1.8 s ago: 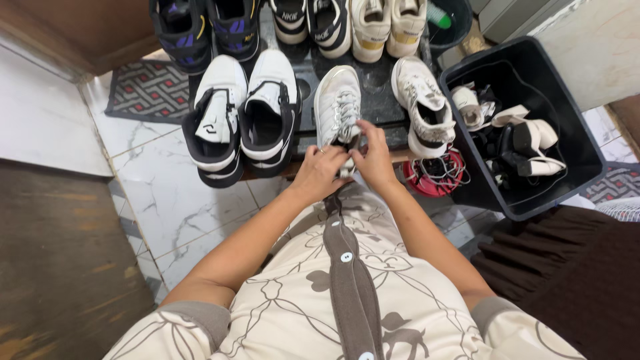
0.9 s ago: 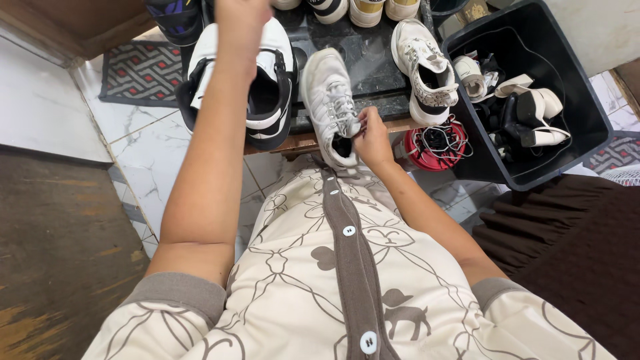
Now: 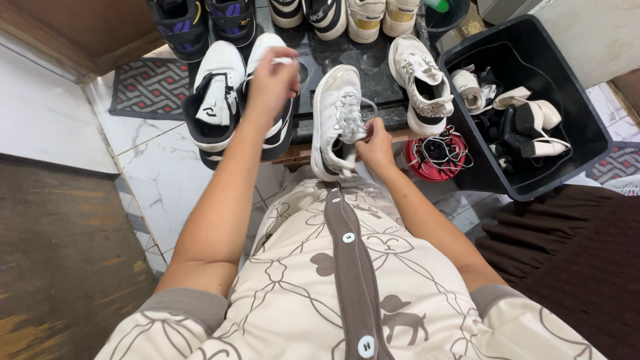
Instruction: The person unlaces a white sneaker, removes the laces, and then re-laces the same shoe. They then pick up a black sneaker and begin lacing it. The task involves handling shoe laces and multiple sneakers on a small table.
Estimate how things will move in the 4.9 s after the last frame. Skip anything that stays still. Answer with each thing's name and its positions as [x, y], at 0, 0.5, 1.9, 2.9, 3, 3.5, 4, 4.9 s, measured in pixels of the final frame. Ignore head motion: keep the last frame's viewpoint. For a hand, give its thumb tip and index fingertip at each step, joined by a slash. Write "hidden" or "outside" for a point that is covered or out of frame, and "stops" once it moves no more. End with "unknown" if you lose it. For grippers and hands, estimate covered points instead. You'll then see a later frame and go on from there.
gray shoelace: [350, 110] [335, 100] [374, 115] [330, 109] [330, 108] [335, 118] [329, 112] [331, 111]
left hand: [298, 74]/[298, 67] [320, 59]/[319, 41] [326, 146]/[324, 124] [310, 129]/[312, 111] [310, 132]/[311, 113] [325, 143]/[319, 120] [353, 139]/[359, 134] [349, 139]/[352, 134]
right hand: [357, 139]/[366, 130] [348, 138]/[358, 131] [479, 54]/[472, 63] [345, 143]/[351, 136] [344, 145]/[353, 135] [356, 151]/[361, 129] [354, 146]/[362, 134] [353, 151]/[362, 136]

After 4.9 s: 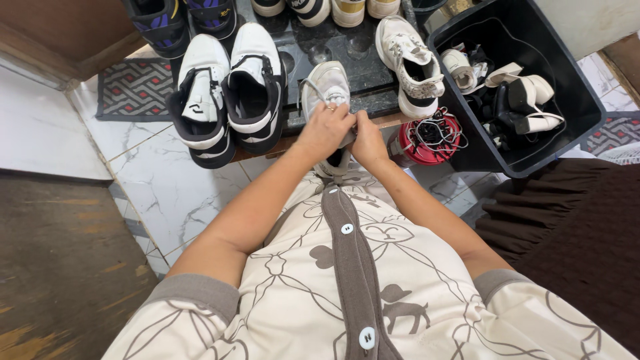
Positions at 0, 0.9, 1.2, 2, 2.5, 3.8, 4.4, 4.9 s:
white sneaker: [329, 115] [325, 117] [323, 117] [321, 112] [322, 121] [324, 122] [321, 130] [323, 132]
gray shoelace: [322, 98] [325, 100] [323, 96] [318, 93] [310, 97] [301, 98] [296, 103] [321, 121]
left hand: [342, 127]/[345, 121] [339, 123]/[342, 117] [337, 114]/[340, 113] [330, 111]/[336, 109] [279, 57]/[279, 56] outside/[233, 6] outside/[216, 21] [312, 101]/[320, 75]
right hand: [348, 138]/[356, 123] [348, 141]/[350, 129] [348, 141]/[351, 131] [339, 141]/[349, 129] [341, 132]/[349, 131] [340, 153]/[340, 146] [328, 134]/[331, 130] [334, 124]/[336, 119]

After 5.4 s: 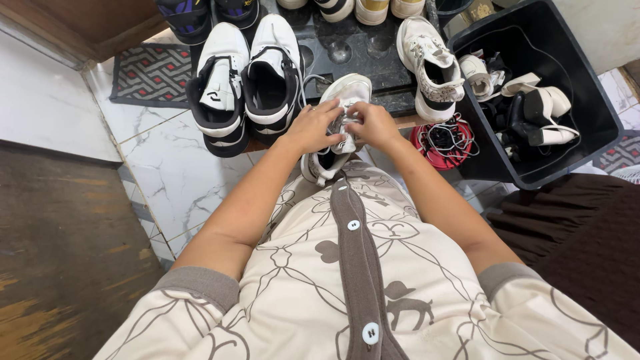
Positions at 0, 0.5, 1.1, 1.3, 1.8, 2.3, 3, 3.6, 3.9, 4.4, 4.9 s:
gray shoelace: [346, 117] [351, 115] [350, 114] [351, 112] [355, 111] [345, 123] [338, 117] [340, 120] [362, 111] [342, 117] [356, 120]
left hand: [342, 140]/[341, 109] [340, 144]/[340, 109] [339, 140]/[340, 109] [339, 139]/[340, 109] [318, 137]/[328, 113] [324, 137]/[336, 116] [318, 138]/[326, 114] [321, 141]/[328, 116] [321, 138]/[324, 111] [324, 138]/[328, 113] [316, 136]/[324, 110]
right hand: [349, 123]/[353, 116] [364, 101]/[364, 104] [361, 104]/[361, 109] [362, 94]/[362, 99] [373, 95]/[374, 101] [355, 128]/[355, 124] [345, 126]/[342, 115] [351, 126]/[356, 120] [393, 97]/[400, 92] [344, 121]/[346, 116] [400, 100]/[402, 98]

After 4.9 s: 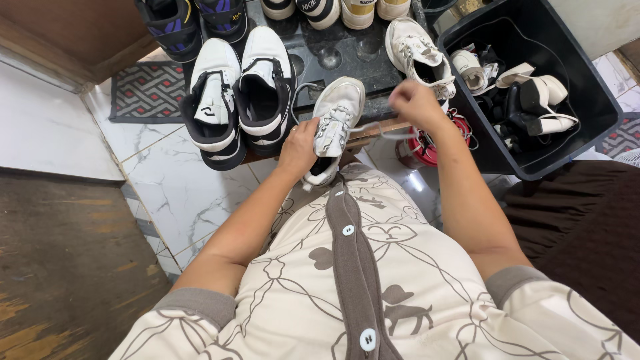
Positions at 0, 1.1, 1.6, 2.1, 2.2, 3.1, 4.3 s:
gray shoelace: [350, 126] [341, 121] [342, 113] [339, 111] [346, 109] [336, 104] [326, 97]
left hand: [310, 145]/[317, 119] [328, 146]/[343, 131] [325, 143]/[339, 127] [317, 145]/[336, 125] [318, 145]/[338, 126] [317, 145]/[338, 126] [329, 147]/[327, 116]
right hand: [392, 103]/[394, 101] [348, 107]/[351, 112] [342, 93]/[346, 94] [350, 106]/[350, 106] [355, 85]/[354, 87] [350, 107]/[354, 108] [329, 67]/[332, 67]

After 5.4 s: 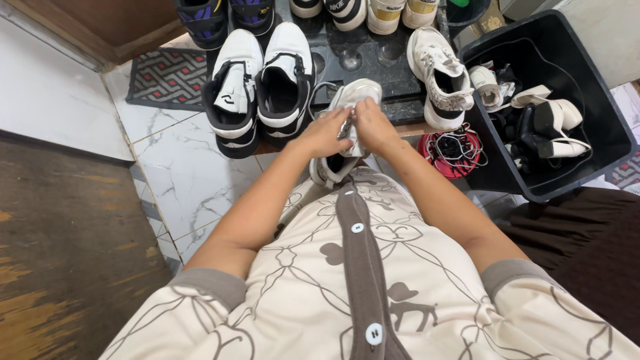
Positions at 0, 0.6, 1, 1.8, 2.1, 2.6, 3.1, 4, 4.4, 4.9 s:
gray shoelace: [347, 118] [350, 118] [350, 115] [357, 117] [365, 112] [355, 120] [381, 110] [353, 119] [360, 114] [363, 110]
left hand: [351, 144]/[350, 104] [347, 155]/[344, 111] [347, 150]/[347, 107] [348, 152]/[353, 110] [349, 152]/[351, 112] [349, 147]/[347, 114] [349, 146]/[348, 115] [347, 145]/[343, 117] [346, 142]/[340, 117] [346, 143]/[338, 124]
right hand: [357, 118]/[360, 112] [359, 120]/[360, 110] [361, 115]/[362, 110] [363, 124]/[367, 120] [379, 99]/[377, 101] [360, 123]/[362, 117] [406, 80]/[407, 76] [361, 123]/[356, 115] [381, 113]/[381, 105] [377, 112]/[378, 93]

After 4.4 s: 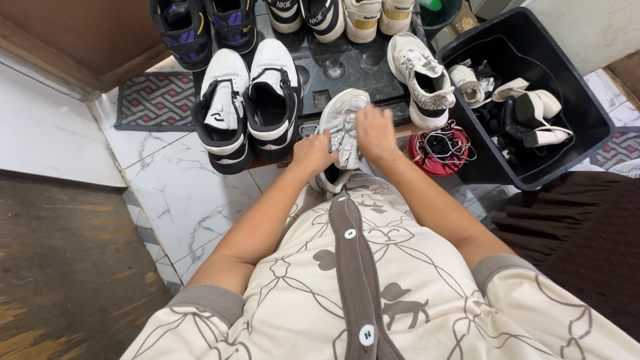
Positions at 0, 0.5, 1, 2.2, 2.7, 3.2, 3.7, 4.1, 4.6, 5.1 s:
white sneaker: [339, 138] [340, 140] [339, 138] [338, 142] [337, 145] [336, 144] [335, 146] [335, 144] [329, 143] [322, 144]
left hand: [335, 155]/[327, 132] [335, 156]/[326, 139] [332, 154]/[323, 136] [335, 161]/[322, 141] [341, 137]/[343, 119] [341, 131]/[345, 126] [343, 127]/[345, 122] [339, 124]/[340, 116] [331, 124]/[331, 118] [328, 123]/[330, 121]
right hand: [366, 124]/[365, 117] [362, 124]/[360, 106] [350, 129]/[345, 125] [348, 130]/[353, 123] [346, 126]/[349, 124] [352, 127]/[355, 125] [350, 130]/[354, 127] [348, 132]/[355, 125] [347, 132]/[349, 135] [342, 137]/[346, 136]

